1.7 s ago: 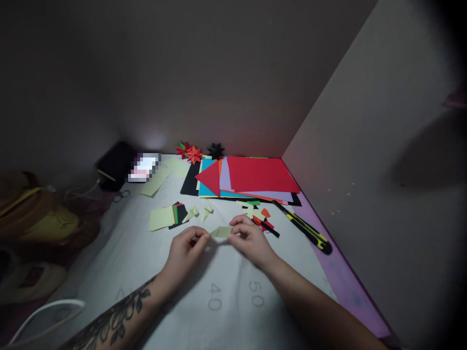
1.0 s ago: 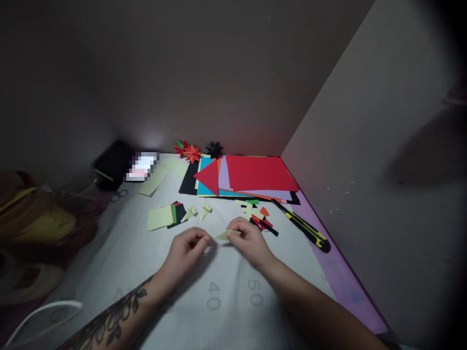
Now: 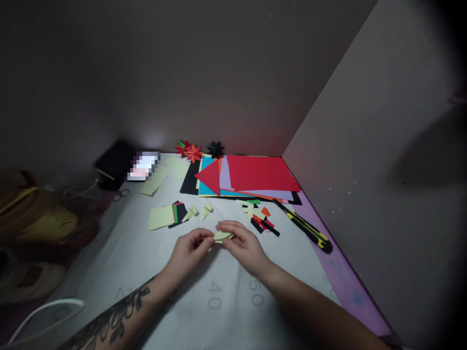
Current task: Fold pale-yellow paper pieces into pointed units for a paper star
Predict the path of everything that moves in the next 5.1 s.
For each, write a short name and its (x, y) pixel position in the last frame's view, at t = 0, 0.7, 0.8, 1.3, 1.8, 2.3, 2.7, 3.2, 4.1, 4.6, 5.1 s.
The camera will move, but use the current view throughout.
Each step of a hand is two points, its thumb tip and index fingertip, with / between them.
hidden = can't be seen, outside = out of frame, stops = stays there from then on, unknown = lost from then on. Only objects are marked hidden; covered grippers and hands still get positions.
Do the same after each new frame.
left hand: (213, 238)/(214, 239) (211, 240)/(209, 240) (211, 239)/(213, 236) (208, 247)/(215, 241) (210, 258)/(220, 255) (212, 261)/(222, 255) (210, 261)/(221, 254) (211, 261)/(222, 252) (208, 262)/(220, 255) stops
right hand: (225, 240)/(217, 229) (226, 240)/(227, 226) (221, 252)/(219, 237) (224, 242)/(216, 246) (225, 238)/(222, 242) (222, 233)/(221, 235) (220, 231)/(222, 233) (220, 230)/(222, 233) (221, 230)/(221, 232) (221, 229)/(221, 232) (222, 234)/(220, 238)

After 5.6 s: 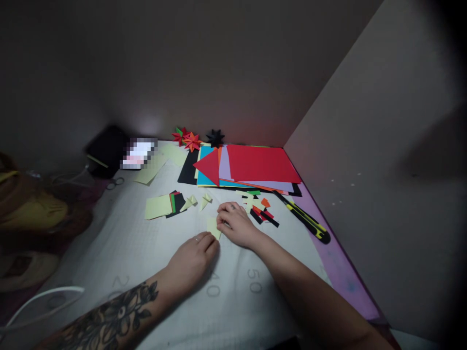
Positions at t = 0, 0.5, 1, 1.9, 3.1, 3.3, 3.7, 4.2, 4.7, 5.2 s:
left hand: (207, 252)/(217, 251) (209, 252)/(220, 243) (211, 251)/(220, 243) (211, 256)/(221, 242) (200, 246)/(209, 238) (201, 241)/(211, 236) (206, 233)/(211, 234) (211, 226)/(212, 230) stops
right hand: (219, 225)/(218, 227) (220, 223)/(219, 226) (219, 222)/(219, 225) (230, 221)/(221, 225) (234, 239)/(218, 237) (231, 238)/(216, 234) (230, 238)/(214, 236) (230, 240)/(215, 242) stops

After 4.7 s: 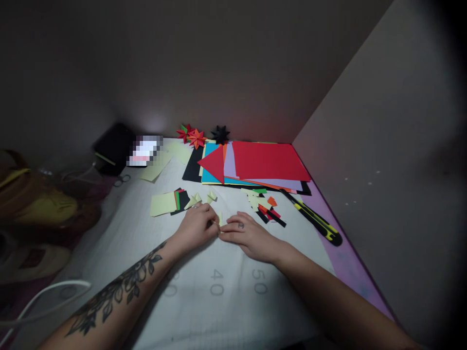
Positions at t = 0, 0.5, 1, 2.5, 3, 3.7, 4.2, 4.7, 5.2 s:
pale-yellow origami paper piece: (220, 221) (221, 220) (220, 219) (216, 220) (214, 220) (218, 224) (220, 225) (218, 229) (218, 234)
left hand: (216, 223)/(217, 226) (216, 222)/(217, 226) (214, 222)/(215, 226) (209, 235)/(217, 230) (199, 227)/(206, 220) (208, 233)/(217, 229) (213, 228)/(212, 231) (220, 234)/(214, 216) (215, 222)/(217, 218)
right hand: (234, 238)/(218, 240) (233, 239)/(220, 242) (234, 239)/(219, 241) (235, 242)/(219, 243) (235, 243)/(219, 243) (237, 250)/(226, 254) (237, 232)/(230, 230) (232, 231)/(233, 239) (231, 233)/(226, 235)

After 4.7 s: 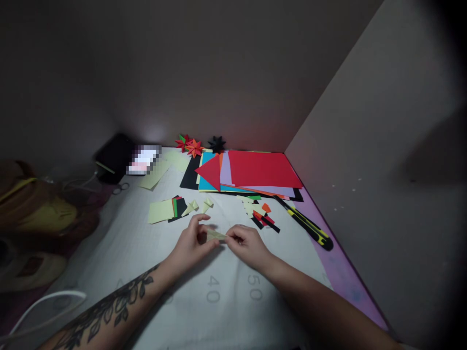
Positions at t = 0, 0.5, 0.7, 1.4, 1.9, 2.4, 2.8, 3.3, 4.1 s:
left hand: (217, 240)/(211, 222) (211, 228)/(213, 224) (219, 239)/(216, 227) (217, 237)/(213, 234) (212, 244)/(219, 245) (217, 243)/(215, 247) (219, 242)/(215, 235) (217, 239)/(216, 234) (201, 236)/(215, 230)
right hand: (228, 237)/(228, 245) (227, 238)/(222, 241) (227, 237)/(224, 241) (229, 234)/(222, 233) (225, 241)/(222, 241) (225, 243)/(225, 240) (227, 242)/(225, 242) (226, 241)/(225, 244) (229, 235)/(228, 233)

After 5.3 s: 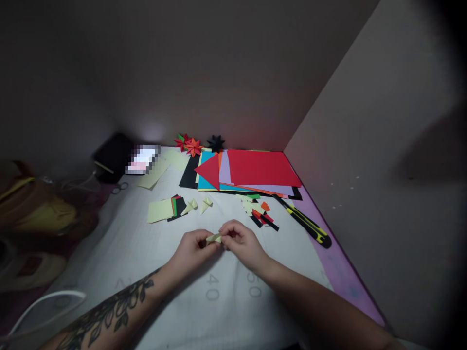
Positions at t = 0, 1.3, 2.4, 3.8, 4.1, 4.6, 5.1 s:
pale-yellow origami paper piece: (215, 238) (214, 239) (213, 241) (220, 237) (222, 228) (219, 221) (221, 241)
left hand: (220, 243)/(218, 249) (219, 238)/(215, 246) (216, 242)/(218, 246) (211, 245)/(208, 239) (210, 234)/(206, 228) (225, 224)/(220, 231) (222, 237)/(218, 232)
right hand: (222, 237)/(223, 236) (223, 237)/(228, 233) (224, 241)/(224, 247) (230, 237)/(235, 245) (232, 228)/(237, 236) (236, 223)/(237, 228) (227, 232)/(224, 229)

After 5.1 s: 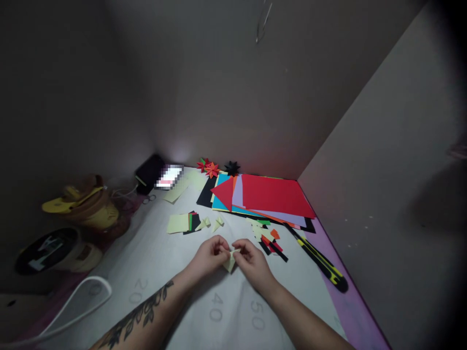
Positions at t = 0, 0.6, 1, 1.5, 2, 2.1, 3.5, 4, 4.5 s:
pale-yellow origami paper piece: (230, 261) (237, 257) (236, 247) (237, 247) (237, 253) (237, 252) (236, 254) (235, 251) (228, 264)
left hand: (231, 256)/(227, 251) (228, 254)/(235, 248) (227, 254)/(232, 238) (231, 251)/(232, 249) (235, 258)/(232, 256) (234, 256)/(232, 256) (238, 262)/(234, 248) (235, 255)/(232, 247) (231, 252)/(233, 236)
right hand: (236, 252)/(234, 249) (243, 258)/(238, 253) (242, 253)/(237, 247) (242, 252)/(241, 250) (242, 255)/(242, 254) (242, 254)/(242, 254) (243, 246)/(247, 245) (245, 244)/(247, 242) (230, 262)/(234, 265)

